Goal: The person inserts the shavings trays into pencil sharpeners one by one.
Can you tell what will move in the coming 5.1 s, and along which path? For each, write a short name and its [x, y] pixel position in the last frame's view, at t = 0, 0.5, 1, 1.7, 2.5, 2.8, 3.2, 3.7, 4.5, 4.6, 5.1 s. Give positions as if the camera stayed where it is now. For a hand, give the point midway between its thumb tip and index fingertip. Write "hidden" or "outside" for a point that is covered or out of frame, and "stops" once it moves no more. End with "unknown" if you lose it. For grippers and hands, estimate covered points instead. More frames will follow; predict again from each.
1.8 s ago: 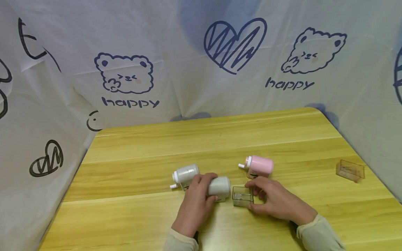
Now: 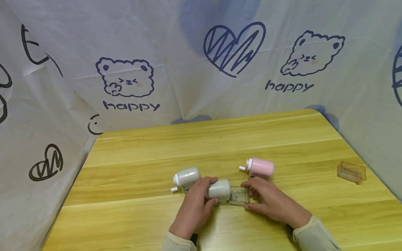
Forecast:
right hand: [240, 193] [238, 193] [237, 191] [237, 190] [235, 191] [235, 191] [235, 191] stops

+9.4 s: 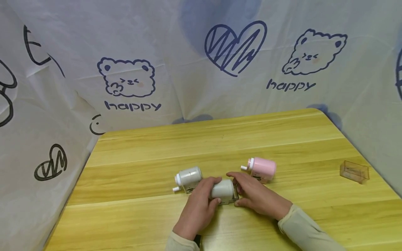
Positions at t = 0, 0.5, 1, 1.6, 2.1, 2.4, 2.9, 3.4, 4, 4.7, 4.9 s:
grey pencil sharpener: [220, 191] [221, 191] [221, 190] [221, 186] [222, 176] stops
clear pinkish-brown shavings tray: [354, 172] [354, 172] [354, 172] [354, 172] [354, 172] [354, 172] [350, 170] [327, 171] [297, 182] [287, 191] [285, 191]
left hand: [218, 186] [218, 186] [218, 186] [218, 180] [219, 170] [219, 170] [225, 176] [229, 179] [237, 183] [244, 179] [253, 170]
right hand: [228, 185] [226, 185] [224, 186] [227, 184] [290, 157] [334, 153] [344, 164] [321, 168] [292, 181] [283, 189] [282, 189]

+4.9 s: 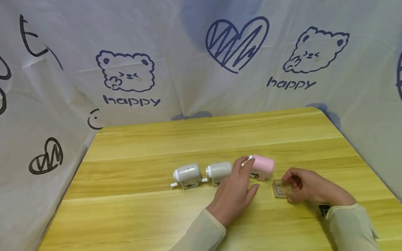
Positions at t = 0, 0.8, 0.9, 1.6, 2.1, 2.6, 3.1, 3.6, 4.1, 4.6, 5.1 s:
pink pencil sharpener: [261, 167] [264, 168] [264, 168] [263, 172] [256, 191] [248, 194] stops
clear pinkish-brown shavings tray: [283, 189] [284, 187] [283, 187] [284, 188] [284, 188] [283, 189] [282, 188] [277, 190] [270, 191] [264, 194] [262, 196]
left hand: [252, 168] [256, 163] [256, 163] [252, 166] [242, 186] [235, 190] [235, 187] stops
right hand: [279, 187] [280, 186] [280, 186] [280, 186] [280, 186] [278, 187] [277, 186] [273, 188] [266, 189] [261, 192] [259, 194]

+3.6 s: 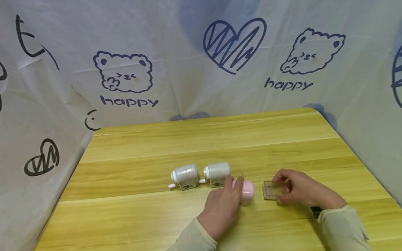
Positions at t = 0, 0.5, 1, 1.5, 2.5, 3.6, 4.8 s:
clear pinkish-brown shavings tray: [274, 190] [267, 192] [261, 195] [259, 197] [256, 196] [256, 197] hidden
right hand: [270, 188] [263, 190] [259, 192] [257, 194] [250, 193] [247, 191] [243, 192]

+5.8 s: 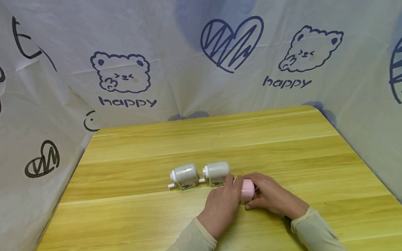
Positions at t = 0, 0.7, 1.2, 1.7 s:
pink pencil sharpener: [244, 190] [252, 189] [261, 172] [261, 169]
left hand: [233, 184] [241, 182] [249, 169] [251, 163]
right hand: [239, 189] [257, 187] [267, 183] [267, 182]

